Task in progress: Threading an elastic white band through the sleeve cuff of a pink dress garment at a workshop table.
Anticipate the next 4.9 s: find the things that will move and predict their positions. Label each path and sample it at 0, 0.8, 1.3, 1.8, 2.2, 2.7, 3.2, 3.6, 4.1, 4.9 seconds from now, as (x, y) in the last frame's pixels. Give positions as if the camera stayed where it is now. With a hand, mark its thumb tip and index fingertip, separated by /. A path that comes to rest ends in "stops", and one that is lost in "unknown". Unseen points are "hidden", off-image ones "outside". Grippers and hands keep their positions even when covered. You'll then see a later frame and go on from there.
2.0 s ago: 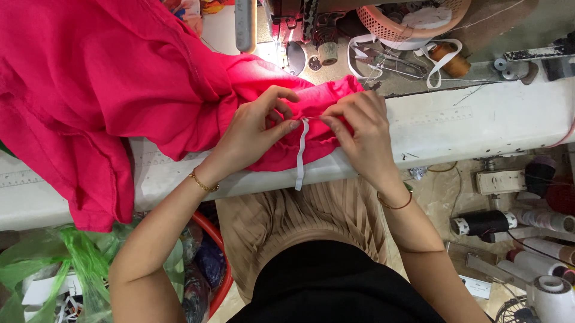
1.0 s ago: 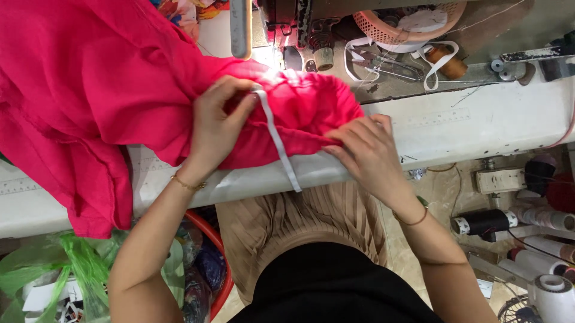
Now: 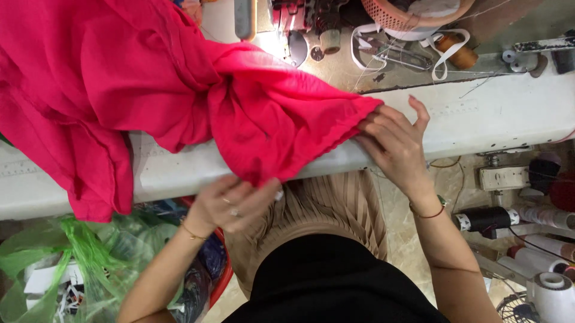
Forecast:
pink dress: (148, 85) (150, 105) (150, 89) (150, 72) (146, 70) (147, 68) (148, 69) (147, 72) (133, 72) (128, 80)
white elastic band: (279, 195) (315, 202) (332, 136) (353, 81) (330, 107) (355, 92) (340, 108) (298, 135) (231, 167) (250, 135)
safety pin: hidden hidden (325, 87) (329, 90) (329, 86) (314, 93) (327, 80) (294, 77) (267, 76) (223, 73)
left hand: (260, 186)/(267, 186) (307, 199)/(313, 201) (320, 116)/(316, 106) (325, 115)/(321, 112) (324, 117)/(323, 107) (318, 117)/(316, 108) (320, 110)/(321, 100) (287, 110)/(290, 95) (217, 147)/(221, 141) (241, 102)/(236, 102)
right hand: (359, 137)/(363, 127) (346, 118)/(345, 107) (323, 150)/(342, 123) (389, 87)/(383, 65) (337, 112)/(344, 102) (392, 76)/(397, 79) (355, 103)/(359, 96) (363, 112)/(361, 101) (343, 115)/(341, 105) (258, 138)/(259, 115)

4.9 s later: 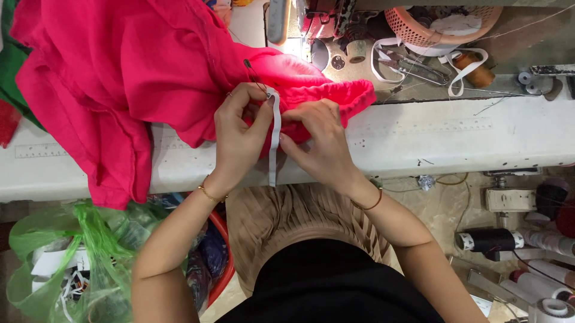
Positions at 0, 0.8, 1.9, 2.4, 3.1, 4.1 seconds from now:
pink dress: (166, 76) (161, 75) (177, 71) (175, 77) (180, 64) (186, 71)
white elastic band: (275, 136) (255, 128) (176, 122) (278, 160) (249, 137) (332, 139)
safety pin: (254, 75) (200, 67) (85, 42) (267, 126) (208, 93) (351, 106)
left hand: (268, 104)/(264, 103) (227, 92)/(223, 97) (136, 68)/(138, 76) (267, 145)/(268, 137) (219, 105)/(222, 101) (334, 113)/(344, 101)
right hand: (282, 139)/(286, 118) (312, 127)/(314, 120) (374, 134)/(375, 131) (386, 114)/(383, 106) (436, 109)/(443, 106) (321, 179)/(322, 153)

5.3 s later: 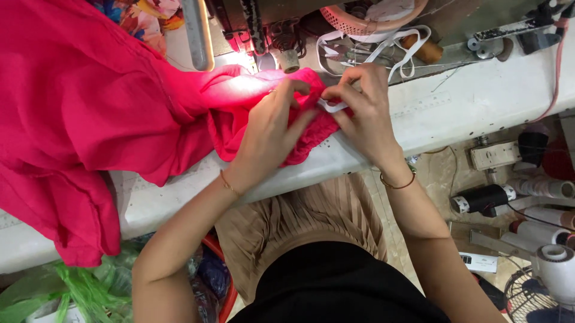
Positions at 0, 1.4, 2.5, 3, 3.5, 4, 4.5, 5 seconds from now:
white elastic band: (336, 107) (319, 71) (337, 59) (349, 49) (330, 56) (330, 60) (321, 54) (321, 54)
left hand: (316, 117)/(303, 91) (290, 93)/(301, 87) (274, 86)/(277, 79) (276, 83)/(280, 80) (260, 87)/(259, 77) (292, 92)/(291, 97) (313, 158)/(305, 132) (282, 187)/(275, 185)
right hand: (335, 108)/(330, 95) (338, 70)/(330, 46) (335, 144)/(331, 128) (380, 99)/(383, 89) (348, 147)/(346, 136) (340, 157)/(335, 145) (337, 157)/(331, 144) (350, 149)/(348, 138)

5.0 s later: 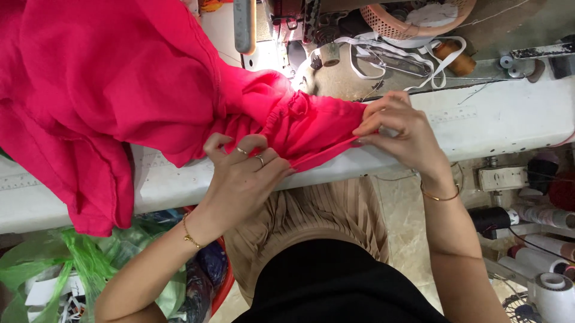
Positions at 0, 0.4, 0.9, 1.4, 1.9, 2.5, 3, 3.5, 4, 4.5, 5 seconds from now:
white elastic band: (346, 40) (346, 40) (346, 40) (346, 40) (346, 40) (336, 86) (338, 82) (321, 100) (272, 96) (336, 76) (335, 76)
safety pin: hidden hidden hidden hidden hidden (319, 116) (329, 86) (246, 112) (139, 76) (242, 65) (272, 72)
left hand: (288, 171)/(282, 168) (292, 169)/(286, 149) (299, 178)/(292, 177) (296, 177)/(292, 151) (297, 117)/(287, 103) (305, 118)/(306, 112) (317, 118)/(320, 103) (245, 140)/(244, 132) (165, 116)/(166, 116) (249, 97)/(256, 91) (257, 92)/(250, 92)
right hand: (360, 143)/(359, 131) (331, 159)/(333, 141) (350, 155)/(348, 144) (355, 122)/(352, 106) (354, 131)/(355, 106) (338, 117)/(343, 104) (332, 115)/(336, 102) (339, 186)/(334, 160) (414, 129)/(415, 125) (367, 130)/(365, 106) (384, 125)/(389, 122)

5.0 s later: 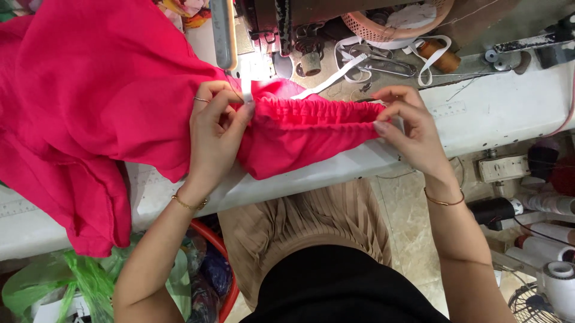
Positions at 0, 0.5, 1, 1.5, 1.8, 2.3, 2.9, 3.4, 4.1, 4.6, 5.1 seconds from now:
white elastic band: (323, 84) (322, 82) (327, 80) (327, 77) (326, 74) (337, 117) (337, 114) (329, 120) (352, 100) (347, 110) (353, 105)
safety pin: (260, 85) (288, 90) (316, 94) (317, 97) (311, 127) (307, 134) (318, 115) (320, 114) (322, 112) (328, 105) (324, 95)
left hand: (248, 105)/(241, 106) (277, 110)/(265, 112) (296, 127)/(302, 112) (307, 125)/(305, 112) (306, 136)/(305, 123) (287, 142)/(291, 132) (310, 127)/(314, 109) (313, 127)/(311, 118) (313, 122)/(317, 111) (318, 132)/(318, 122) (309, 128)/(310, 120)
right hand: (376, 128)/(380, 125) (346, 134)/(355, 116) (318, 136)/(313, 122) (317, 132)/(317, 121) (322, 130)/(327, 109) (361, 118)/(372, 113) (345, 122)/(343, 94) (347, 114)/(347, 108) (332, 130)/(333, 115) (348, 116)/(351, 105) (315, 170)/(315, 154)

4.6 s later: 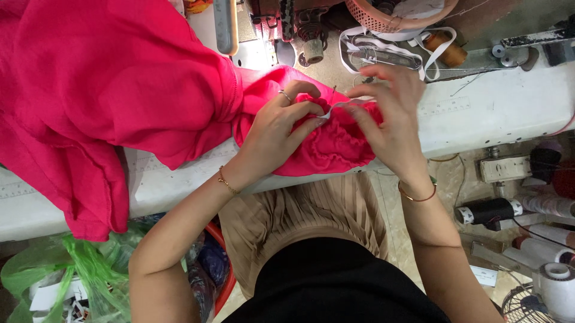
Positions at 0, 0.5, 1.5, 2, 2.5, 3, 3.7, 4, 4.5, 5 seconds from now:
white elastic band: (350, 102) (357, 97) (303, 121) (348, 77) (359, 68) (362, 70) (373, 102) (370, 93) (376, 94) (352, 82)
safety pin: (332, 97) (327, 86) (324, 81) (323, 79) (321, 71) (325, 67) (325, 73) (310, 79) (314, 77) (315, 76)
metal thread snips: (385, 57) (385, 57) (385, 57) (385, 57) (380, 47) (380, 44) (431, 74) (413, 78) (450, 86) (391, 98)
left hand: (320, 124)/(320, 114) (311, 119)/(312, 111) (246, 159)/(248, 150) (310, 101)/(306, 95) (312, 90)/(309, 90) (308, 89)/(305, 87) (301, 96)/(305, 84) (304, 91)/(299, 85) (306, 90)/(304, 82) (312, 94)/(308, 89)
right hand: (351, 109)/(354, 97) (316, 163)/(316, 147) (363, 117)/(366, 101) (353, 118)/(356, 108) (388, 65)/(394, 46) (392, 59)/(404, 56) (436, 85)/(431, 64) (405, 80)/(404, 54) (437, 90)/(462, 59) (377, 112)/(381, 71)

